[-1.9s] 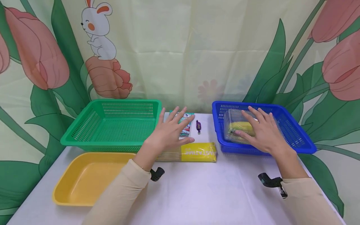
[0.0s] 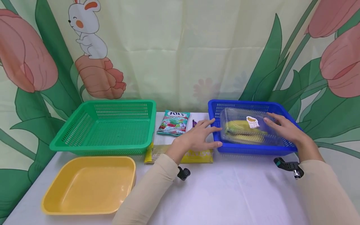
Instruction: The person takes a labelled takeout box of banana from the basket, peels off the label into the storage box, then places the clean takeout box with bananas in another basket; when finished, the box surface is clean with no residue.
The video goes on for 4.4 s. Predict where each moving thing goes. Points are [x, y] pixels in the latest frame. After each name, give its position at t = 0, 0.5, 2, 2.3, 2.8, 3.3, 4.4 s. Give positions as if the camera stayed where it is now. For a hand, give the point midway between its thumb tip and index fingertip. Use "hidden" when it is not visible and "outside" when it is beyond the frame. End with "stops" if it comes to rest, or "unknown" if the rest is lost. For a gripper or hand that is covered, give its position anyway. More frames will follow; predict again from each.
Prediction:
clear plastic takeout box of bananas: [249, 126] [249, 126] [257, 123] [256, 120] [249, 118] [228, 123] [193, 135]
white banana label sticker: [253, 122] [251, 122] [258, 117] [257, 115] [249, 113] [230, 116] [197, 127]
left hand: [224, 137] [223, 138] [217, 137] [210, 133] [200, 126] [194, 130] [162, 134]
right hand: [269, 116] [271, 119] [285, 112] [286, 109] [280, 105] [258, 106] [225, 122]

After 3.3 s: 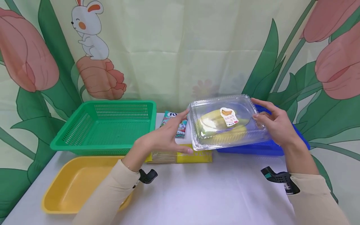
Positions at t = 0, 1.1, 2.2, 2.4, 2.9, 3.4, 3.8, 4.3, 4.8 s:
clear plastic takeout box of bananas: [226, 122] [193, 133] [183, 161] [183, 164] [182, 172] [184, 178] stops
white banana label sticker: [229, 116] [197, 127] [187, 154] [186, 157] [186, 165] [188, 172] stops
left hand: [193, 129] [162, 133] [150, 159] [151, 162] [153, 168] [156, 173] [158, 177] [159, 179] [160, 181]
right hand: [256, 107] [224, 122] [217, 157] [216, 161] [216, 167] [216, 174] [216, 175] [215, 176] [210, 175]

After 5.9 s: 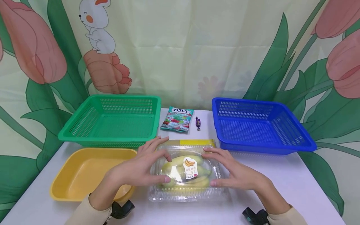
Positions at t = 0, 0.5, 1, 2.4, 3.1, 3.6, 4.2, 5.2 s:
white banana label sticker: [191, 168] [191, 168] [191, 168] [191, 168] [195, 166] [195, 165] [193, 164] [174, 143]
left hand: [172, 172] [183, 168] [198, 169] [198, 178] [196, 176] [194, 173] [193, 171] [172, 152]

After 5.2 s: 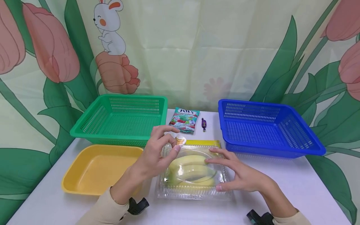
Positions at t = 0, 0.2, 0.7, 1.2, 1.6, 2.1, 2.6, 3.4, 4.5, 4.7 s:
white banana label sticker: [180, 141] [170, 135] [136, 131] [117, 140] [109, 148] [107, 150] [106, 157] [105, 164] stops
left hand: [178, 150] [168, 146] [135, 142] [116, 150] [109, 155] [105, 157] [104, 164] [106, 171] stops

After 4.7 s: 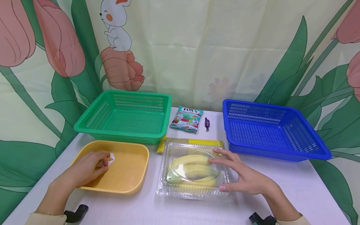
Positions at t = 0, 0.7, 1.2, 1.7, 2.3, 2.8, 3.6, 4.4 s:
clear plastic takeout box of bananas: [195, 171] [195, 171] [195, 171] [195, 171] [195, 171] [195, 171] [196, 171] [195, 160]
left hand: [109, 169] [114, 160] [133, 155] [154, 157] [174, 164] [178, 173] [178, 175] [173, 164]
right hand: [217, 175] [217, 175] [217, 175] [217, 175] [217, 175] [217, 175] [221, 182] [223, 174]

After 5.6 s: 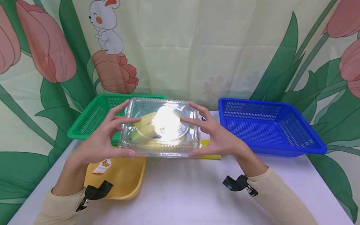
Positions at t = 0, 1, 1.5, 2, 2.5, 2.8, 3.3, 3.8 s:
clear plastic takeout box of bananas: [161, 128] [134, 104] [130, 112] [129, 118] [128, 119] [128, 121] stops
left hand: [137, 137] [112, 107] [110, 114] [111, 119] [112, 121] [112, 122] [114, 124] [116, 125]
right hand: [186, 137] [157, 109] [149, 116] [145, 122] [144, 124] stops

